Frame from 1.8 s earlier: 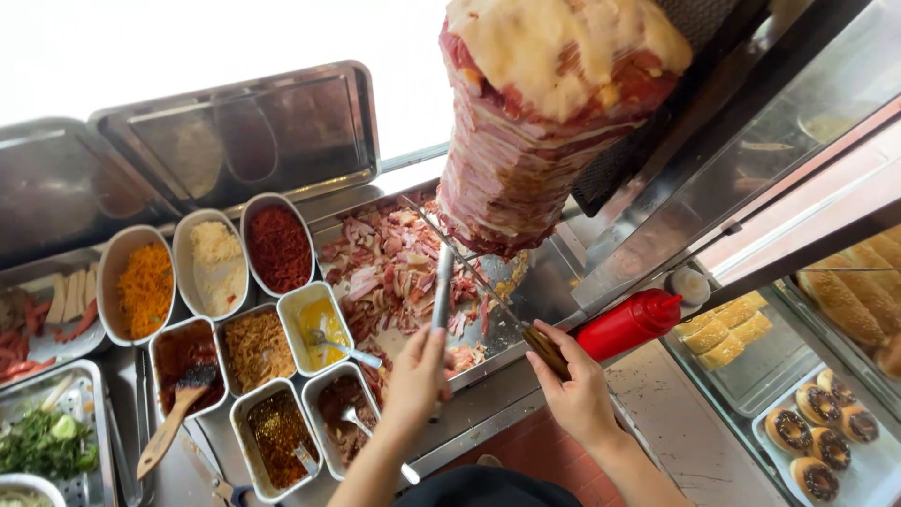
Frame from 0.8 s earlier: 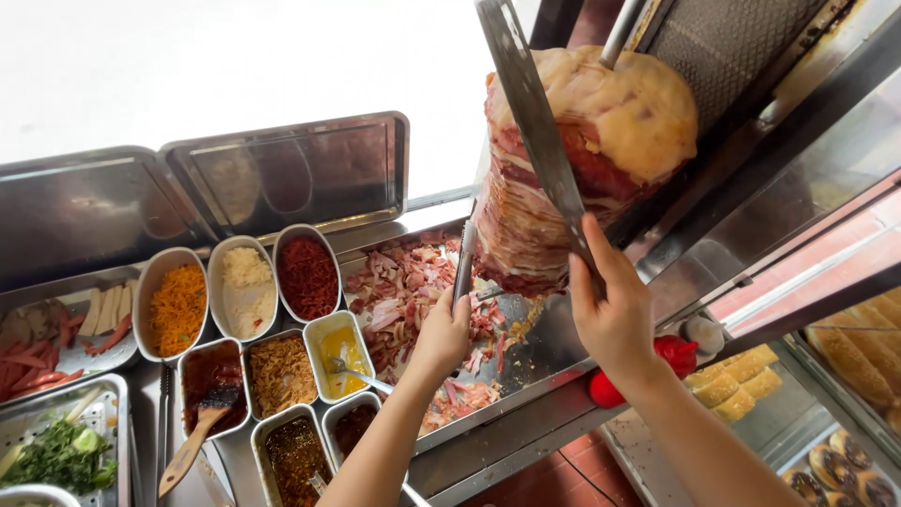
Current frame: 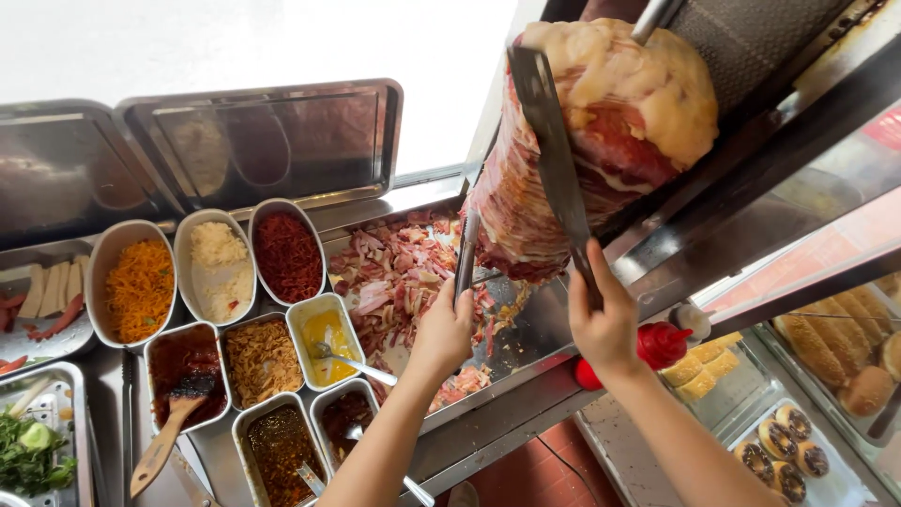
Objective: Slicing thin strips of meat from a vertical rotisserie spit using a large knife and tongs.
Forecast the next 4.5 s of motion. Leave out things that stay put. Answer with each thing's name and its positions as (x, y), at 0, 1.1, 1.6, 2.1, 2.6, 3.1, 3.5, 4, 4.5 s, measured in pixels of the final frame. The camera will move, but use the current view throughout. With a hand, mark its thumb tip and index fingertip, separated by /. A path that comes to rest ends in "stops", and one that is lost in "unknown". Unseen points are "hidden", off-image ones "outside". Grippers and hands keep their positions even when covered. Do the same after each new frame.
long carving knife: (558, 175) (546, 212) (542, 184) (569, 150) (563, 143) (562, 217) (521, 159) (528, 153) (514, 161)
metal tongs: (466, 258) (463, 257) (462, 262) (482, 229) (481, 221) (463, 255) (463, 259) (479, 271) (481, 274)
left hand: (475, 295)/(466, 281) (472, 297)/(465, 282) (465, 305)/(466, 292) (486, 282)/(467, 240) (472, 270)/(464, 222) (460, 298)/(449, 257) (469, 302)/(446, 268) (482, 312)/(465, 284) (483, 309)/(467, 281)
right hand: (575, 275)/(590, 246) (568, 299)/(575, 274) (565, 275)/(570, 246) (593, 266)/(609, 233) (583, 239)/(600, 199) (598, 308)/(601, 275) (562, 253)/(560, 216) (567, 250)/(569, 215) (551, 252)/(552, 218)

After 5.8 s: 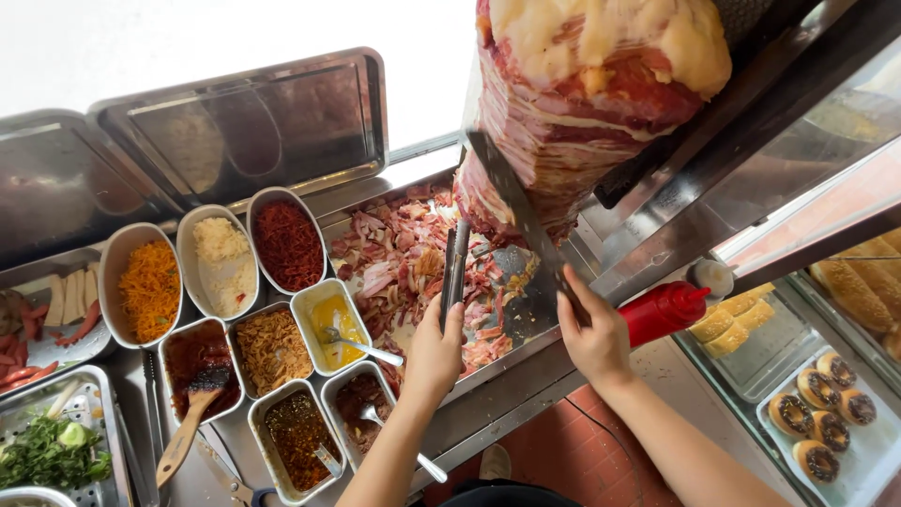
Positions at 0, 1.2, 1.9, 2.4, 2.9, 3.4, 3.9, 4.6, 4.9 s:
long carving knife: (525, 223) (504, 221) (508, 245) (507, 247) (498, 321) (509, 269) (584, 137) (548, 120) (542, 144)
metal tongs: (453, 282) (464, 283) (464, 288) (463, 291) (440, 303) (459, 296) (472, 243) (467, 230) (466, 226)
left hand: (455, 308)/(451, 297) (458, 312)/(459, 296) (457, 314)/(458, 297) (456, 316)/(456, 300) (437, 330)/(445, 316) (473, 331)/(457, 303) (478, 275)/(468, 258) (471, 263)/(464, 246) (467, 258)/(462, 243)
right hand: (558, 298)/(562, 268) (519, 297)/(525, 268) (534, 313)/(538, 285) (533, 314)/(539, 287) (535, 385)/(532, 352) (543, 346)/(548, 315) (608, 263)/(629, 232) (583, 229)/(594, 196) (575, 245)/(584, 214)

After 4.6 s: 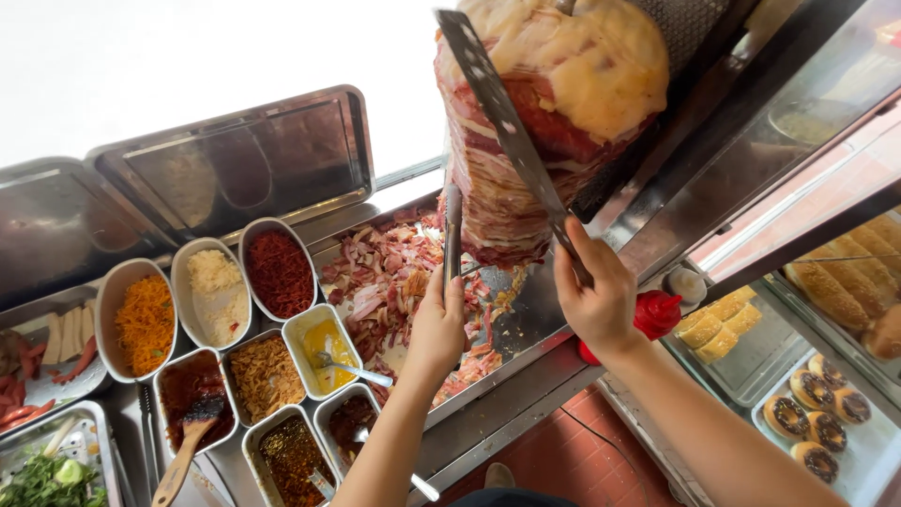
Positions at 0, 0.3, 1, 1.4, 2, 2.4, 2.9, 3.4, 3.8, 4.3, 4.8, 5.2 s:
long carving knife: (517, 145) (515, 167) (509, 167) (506, 178) (520, 206) (500, 178) (480, 154) (478, 158) (494, 199) (500, 222) (496, 249) (497, 293)
metal tongs: (452, 251) (451, 248) (452, 255) (451, 251) (450, 256) (451, 256) (450, 254) (454, 249) (450, 262) (446, 290) (450, 307) (447, 311)
left hand: (457, 282)/(451, 266) (453, 279)/(449, 264) (455, 286)/(451, 269) (455, 285)/(450, 268) (453, 284)/(451, 266) (453, 286)/(452, 269) (453, 282)/(452, 267) (461, 287)/(448, 264) (458, 293)/(445, 273) (448, 314)/(445, 301) (445, 320)/(447, 315) (445, 322)/(448, 315)
right hand: (559, 245)/(565, 214) (554, 260)/(558, 231) (555, 258)/(559, 229) (548, 266)/(552, 238) (565, 285)/(567, 258) (546, 261)/(546, 233) (527, 245)/(529, 211) (526, 244)/(525, 212) (536, 274)/(537, 245) (536, 294)/(538, 269) (535, 317)/(536, 290) (535, 352)/(532, 322)

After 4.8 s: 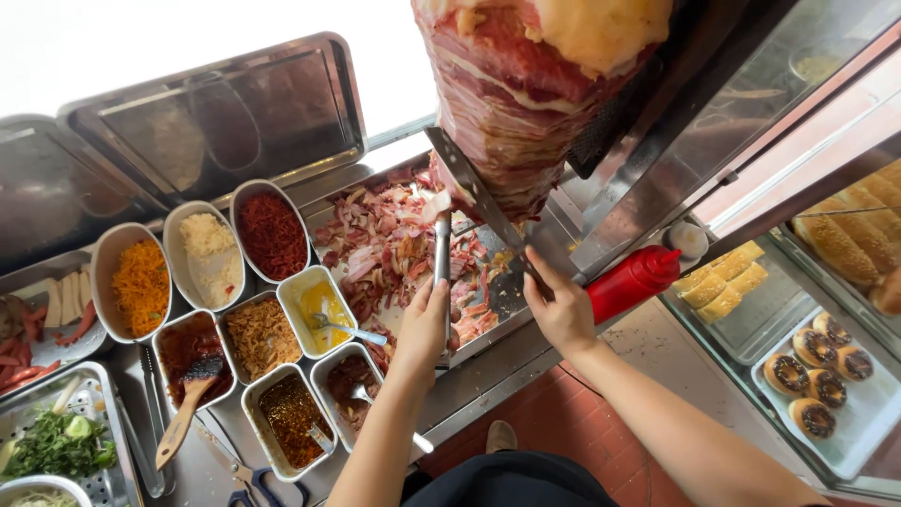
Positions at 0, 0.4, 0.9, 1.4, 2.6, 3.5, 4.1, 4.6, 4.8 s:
long carving knife: (487, 210) (489, 255) (471, 215) (522, 111) (507, 145) (469, 78) (470, 78) (490, 95) (490, 106)
metal tongs: (442, 270) (439, 274) (428, 267) (457, 229) (443, 217) (443, 220) (446, 222) (447, 226) (451, 228)
left hand: (436, 282)/(440, 279) (437, 284)/(441, 278) (428, 294)/(425, 278) (464, 258)/(454, 243) (446, 246)/(441, 233) (447, 250)/(440, 236) (450, 255)/(443, 240) (453, 260)/(448, 240) (457, 262)/(451, 245)
right hand: (527, 278)/(528, 250) (528, 314)/(524, 283) (513, 287)/(511, 254) (558, 235)/(572, 196) (542, 239)/(547, 210) (522, 181)/(524, 147) (528, 183)/(528, 152) (538, 200)/(544, 170) (536, 207)/(538, 176)

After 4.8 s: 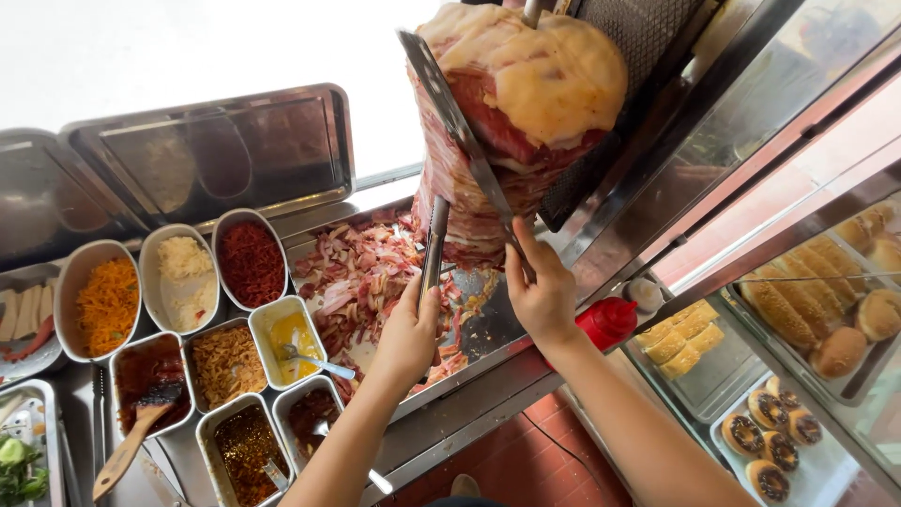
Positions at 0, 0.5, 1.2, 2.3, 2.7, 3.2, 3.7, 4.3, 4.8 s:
long carving knife: (472, 154) (455, 143) (466, 214) (489, 206) (472, 203) (481, 217) (479, 259) (481, 229) (473, 230)
metal tongs: (432, 262) (433, 267) (422, 261) (431, 267) (429, 266) (429, 267) (428, 268) (423, 290) (418, 294)
left hand: (436, 295)/(431, 279) (436, 294)/(432, 279) (425, 288)/(424, 272) (435, 297)/(427, 283) (439, 293)/(428, 280) (431, 295)/(426, 279) (431, 297)/(427, 282) (422, 310)/(425, 303) (417, 309)/(421, 305)
right hand: (512, 246)/(514, 218) (504, 233)/(502, 203) (507, 285)/(507, 260) (533, 278)/(531, 254) (507, 279)/(504, 248) (517, 291)/(517, 264) (513, 326)/(514, 297) (517, 300)/(518, 273) (509, 301)/(512, 276)

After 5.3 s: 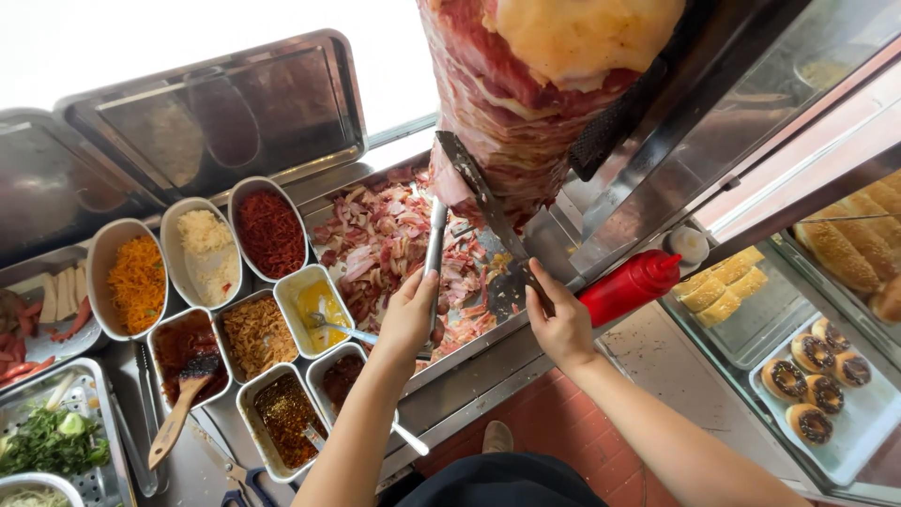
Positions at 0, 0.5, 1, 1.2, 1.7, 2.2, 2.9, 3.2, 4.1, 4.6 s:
long carving knife: (494, 220) (491, 242) (489, 251) (454, 196) (459, 213) (462, 221) (458, 231) (473, 281) (554, 113) (524, 117)
metal tongs: (432, 261) (429, 259) (426, 261) (427, 262) (425, 260) (430, 260) (425, 266) (405, 278) (458, 233) (441, 194)
left hand: (427, 273)/(430, 266) (424, 277)/(428, 267) (422, 280)/(426, 269) (422, 281)/(424, 269) (420, 280)/(426, 267) (425, 278)/(429, 268) (421, 277)/(424, 271) (409, 295)/(421, 289) (467, 266)/(457, 249) (445, 233)/(439, 206)
right hand: (528, 289)/(530, 259) (522, 308)/(523, 278) (521, 315)/(519, 285) (491, 266)/(489, 235) (495, 282)/(493, 250) (500, 287)/(493, 252) (490, 304)/(482, 267) (516, 350)/(508, 309) (591, 243)/(609, 202) (559, 231)/(570, 196)

